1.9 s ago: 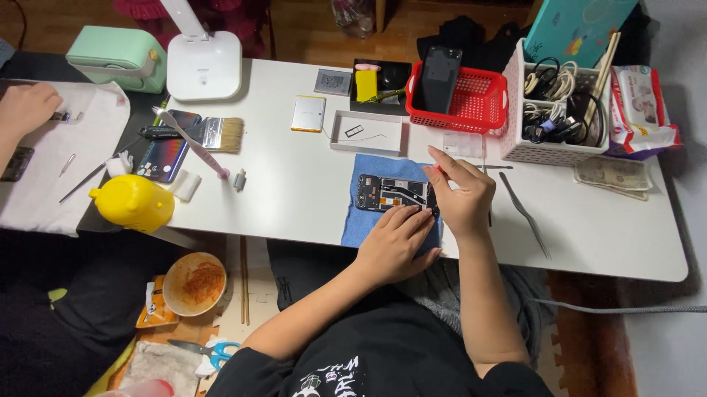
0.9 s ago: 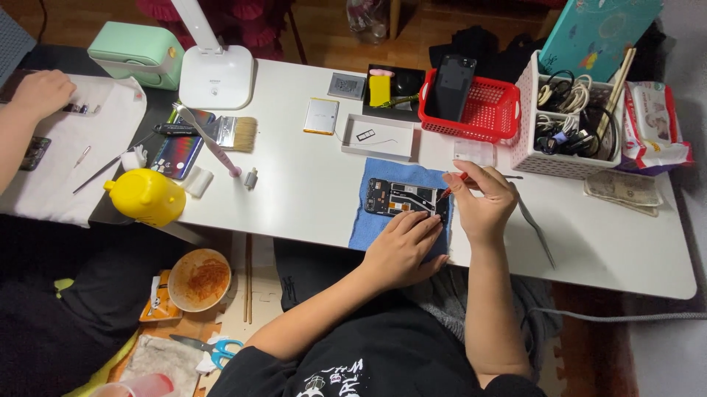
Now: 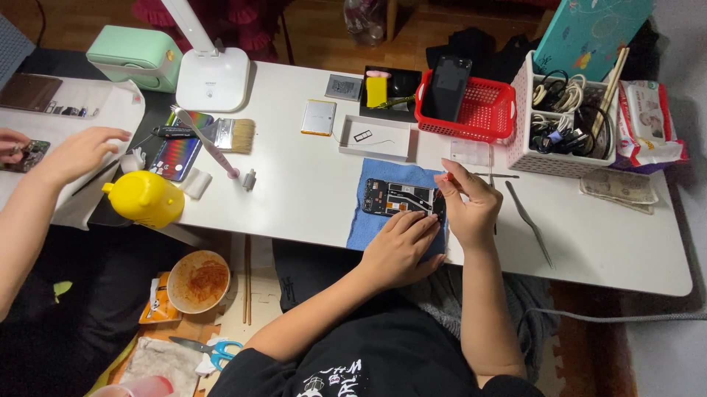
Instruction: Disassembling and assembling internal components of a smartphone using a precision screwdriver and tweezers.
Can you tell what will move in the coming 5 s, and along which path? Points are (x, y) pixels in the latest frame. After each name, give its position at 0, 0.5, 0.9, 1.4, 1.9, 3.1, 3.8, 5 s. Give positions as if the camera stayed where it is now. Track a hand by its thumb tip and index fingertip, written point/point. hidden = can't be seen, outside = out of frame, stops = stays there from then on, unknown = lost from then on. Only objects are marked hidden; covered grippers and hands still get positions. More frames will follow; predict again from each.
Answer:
red precision screwdriver: (446, 183) (445, 182) (448, 179) (492, 171) (480, 142) (480, 144) (477, 211) (466, 216)
right hand: (440, 178)/(444, 162) (438, 178)/(441, 163) (445, 176)/(442, 159) (493, 160)/(521, 151) (473, 133)/(489, 125) (472, 134)/(488, 128) (477, 205)/(500, 200) (469, 209)/(487, 204)

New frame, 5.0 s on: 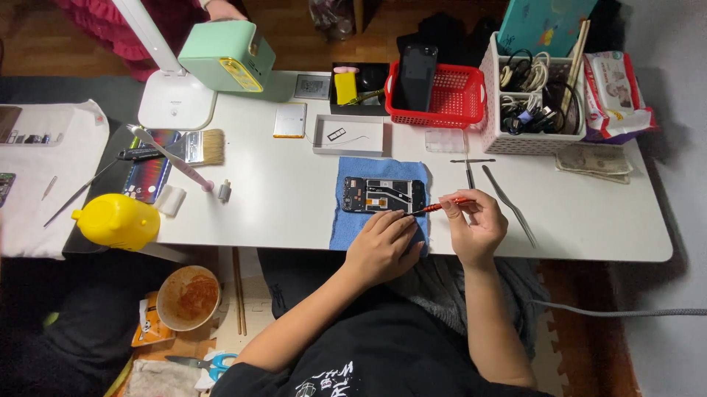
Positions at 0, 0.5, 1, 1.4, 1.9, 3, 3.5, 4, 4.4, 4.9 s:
red precision screwdriver: (442, 206) (435, 204) (416, 198) (416, 197) (419, 200) (420, 193) (418, 195) (420, 196) stops
right hand: (444, 199)/(461, 193) (436, 199)/(451, 184) (413, 192)/(412, 177) (412, 190)/(413, 175) (411, 196)/(415, 182) (418, 188)/(417, 171) (415, 191)/(416, 175) (416, 195)/(421, 174) (417, 196)/(427, 177) (411, 199)/(424, 184)

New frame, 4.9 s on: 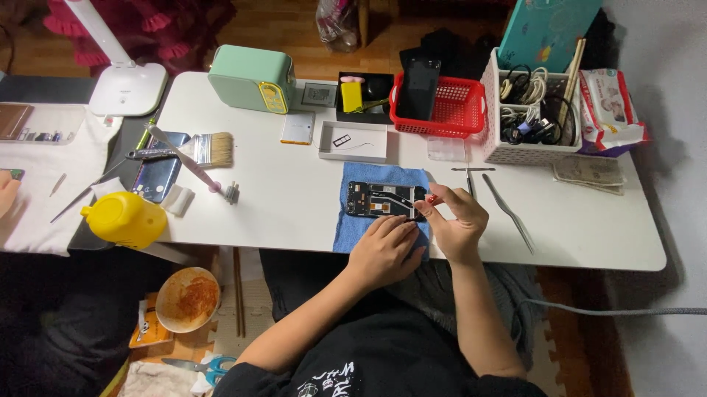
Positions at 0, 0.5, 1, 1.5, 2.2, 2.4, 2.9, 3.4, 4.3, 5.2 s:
red precision screwdriver: (429, 202) (426, 197) (429, 197) (428, 198) (464, 137) (458, 140) (452, 139) (451, 139) (450, 177) (449, 177)
right hand: (415, 201)/(429, 187) (413, 197)/(423, 178) (417, 195)/(428, 177) (415, 198)/(426, 182) (459, 132)/(479, 119) (449, 136)/(468, 127) (443, 134)/(459, 127) (443, 135)/(459, 127) (439, 173)/(460, 166) (442, 172)/(464, 164)

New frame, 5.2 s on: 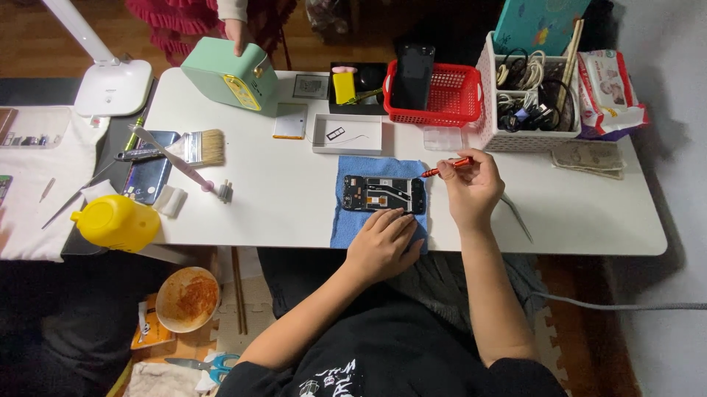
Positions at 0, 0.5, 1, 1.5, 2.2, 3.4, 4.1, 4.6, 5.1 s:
right hand: (438, 162)/(460, 154) (449, 154)/(471, 148) stops

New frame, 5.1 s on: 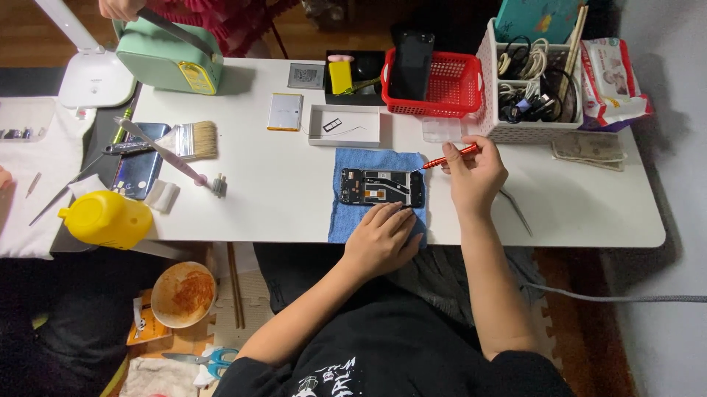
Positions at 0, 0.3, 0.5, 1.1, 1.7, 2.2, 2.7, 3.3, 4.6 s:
red precision screwdriver: (447, 158) (446, 158) (444, 159) (445, 157) (447, 158) (444, 165) (437, 171) stops
left hand: (419, 235)/(415, 218) (420, 236)/(415, 218) (421, 236)/(416, 218) (419, 236)/(416, 218) (421, 236)/(416, 218) (397, 201)/(392, 184) (398, 197)/(398, 188) stops
right hand: (447, 144)/(465, 140) (446, 145)/(464, 138) (442, 147)/(462, 135) (448, 145)/(466, 132) (455, 142)/(469, 134) (455, 152)/(466, 135) (446, 160)/(456, 144) stops

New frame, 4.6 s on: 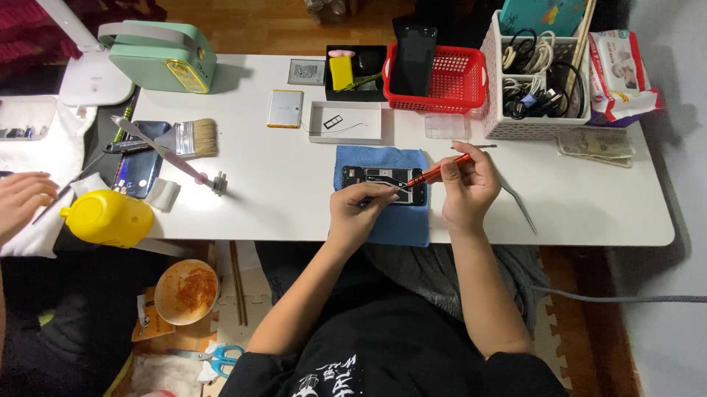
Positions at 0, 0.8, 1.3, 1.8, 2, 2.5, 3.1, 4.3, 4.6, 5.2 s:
red precision screwdriver: (434, 171) (425, 175) (406, 172) (407, 168) (420, 160) (433, 140) (428, 144) (417, 149) stops
left hand: (397, 192)/(396, 187) (389, 189)/(385, 184) (372, 182)/(367, 176) (380, 187)/(370, 171) (390, 191)/(381, 173) (403, 205)/(406, 194) (403, 205)/(406, 196) stops
right hand: (444, 160)/(454, 144) (438, 167)/(450, 153) (413, 167)/(424, 150) (423, 160)/(418, 161) (438, 152)/(430, 153) (426, 126)/(429, 135) (421, 132)/(424, 140) (415, 138)/(411, 117) (410, 142)/(420, 127) (412, 143)/(421, 127)

